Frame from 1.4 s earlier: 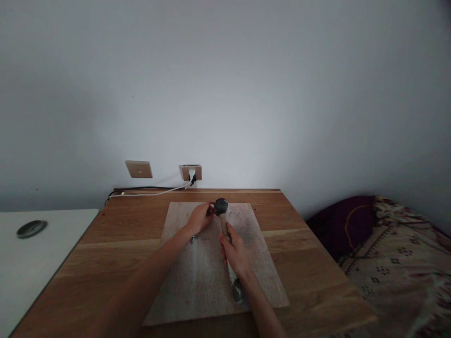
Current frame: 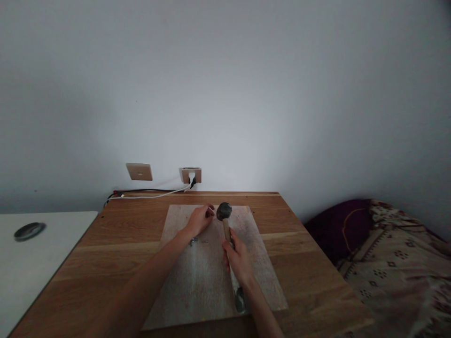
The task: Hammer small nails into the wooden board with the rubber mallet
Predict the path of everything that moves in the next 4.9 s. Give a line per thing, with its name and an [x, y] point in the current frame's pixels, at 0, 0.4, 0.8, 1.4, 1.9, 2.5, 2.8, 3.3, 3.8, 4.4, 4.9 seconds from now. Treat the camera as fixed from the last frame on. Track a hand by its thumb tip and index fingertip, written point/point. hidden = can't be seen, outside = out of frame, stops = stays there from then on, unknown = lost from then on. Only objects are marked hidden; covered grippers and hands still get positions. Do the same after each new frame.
rubber mallet with black head and wooden handle: [229, 247] [235, 258] [236, 259] [234, 258] [235, 258] [229, 242] [224, 238] [223, 241] [222, 242] [221, 243] [224, 240]
left hand: [213, 218]/[215, 211] [204, 245]/[206, 238] [206, 225]/[213, 221] [205, 216]/[210, 215] [204, 218]/[209, 214] [206, 217]/[210, 212] [206, 218]/[210, 211] [207, 217]/[209, 209] [203, 219]/[209, 209] [203, 219]/[208, 209] [201, 220]/[204, 216]
right hand: [222, 239]/[221, 231] [227, 247]/[227, 241] [227, 247]/[226, 242] [226, 247]/[226, 240] [226, 246]/[225, 240] [220, 235]/[218, 230] [216, 230]/[214, 228] [215, 233]/[214, 226] [214, 235]/[212, 227] [214, 235]/[214, 225] [217, 233]/[215, 225]

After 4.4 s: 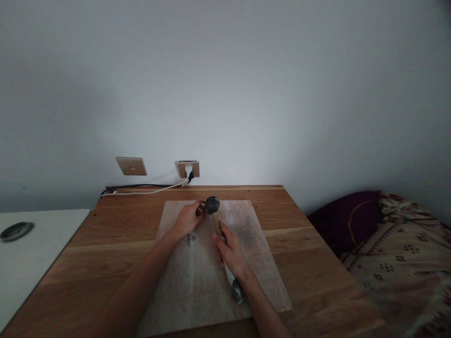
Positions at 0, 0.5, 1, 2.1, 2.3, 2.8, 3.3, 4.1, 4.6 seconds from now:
rubber mallet with black head and wooden handle: [221, 241] [224, 239] [224, 238] [224, 238] [224, 239] [224, 239] [224, 239] [215, 236] [212, 242]
small metal nail: hidden hidden [195, 234] [198, 206] [200, 208] [200, 209] [199, 207] [198, 207] [195, 209]
left hand: [202, 215]/[208, 205] [199, 218]/[202, 213] [189, 240]/[192, 239] [193, 213]/[200, 211] [194, 216]/[202, 211] [195, 214]/[203, 212] [197, 214]/[201, 209] [199, 215]/[201, 212] [195, 216]/[201, 206]
right hand: [213, 234]/[213, 222] [216, 232]/[214, 223] [215, 231]/[215, 222] [216, 231]/[215, 221] [216, 230]/[215, 221] [215, 231]/[214, 224] [215, 231]/[215, 222] [205, 228]/[204, 221] [202, 235]/[203, 223]

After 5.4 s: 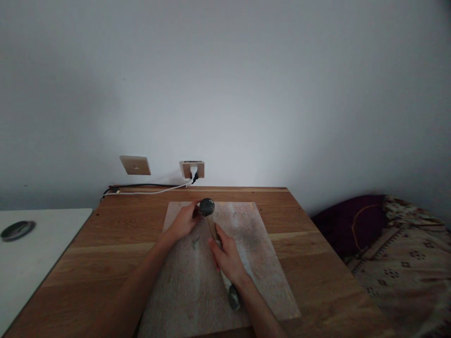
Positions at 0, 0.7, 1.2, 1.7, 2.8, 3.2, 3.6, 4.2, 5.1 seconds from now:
rubber mallet with black head and wooden handle: [216, 244] [220, 242] [218, 243] [218, 243] [212, 245] [212, 245] [215, 242] [215, 243] [203, 245]
small metal nail: hidden hidden [191, 217] [196, 212] [194, 209] [195, 214] [195, 214] [195, 214] hidden
left hand: [199, 217]/[205, 203] [193, 239]/[193, 236] [185, 221]/[188, 222] [191, 216]/[195, 221] [192, 215]/[198, 206] [193, 217]/[196, 207] [190, 250]/[192, 245] [185, 209]/[187, 209] [187, 216]/[191, 207]
right hand: [208, 238]/[207, 225] [211, 233]/[210, 223] [209, 234]/[209, 225] [209, 235]/[207, 226] [204, 235]/[201, 223] [205, 235]/[201, 226] [209, 232]/[205, 226] [208, 233]/[205, 226] [193, 236]/[190, 230]

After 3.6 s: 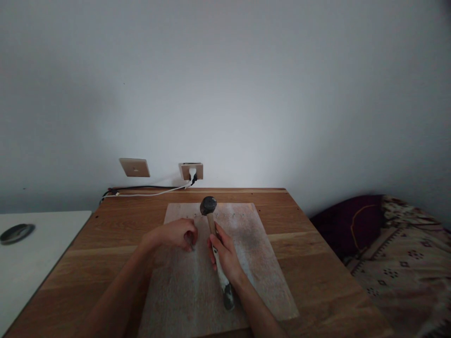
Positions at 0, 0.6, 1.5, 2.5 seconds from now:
rubber mallet with black head and wooden handle: [215, 243] [214, 244] [203, 246] [202, 246]
left hand: [190, 251]/[192, 246] [184, 210]/[186, 210] [187, 217]/[190, 208] [185, 217]/[190, 207]
right hand: [208, 233]/[205, 227] [207, 234]/[204, 227] [193, 237]/[189, 230] [193, 238]/[189, 230]

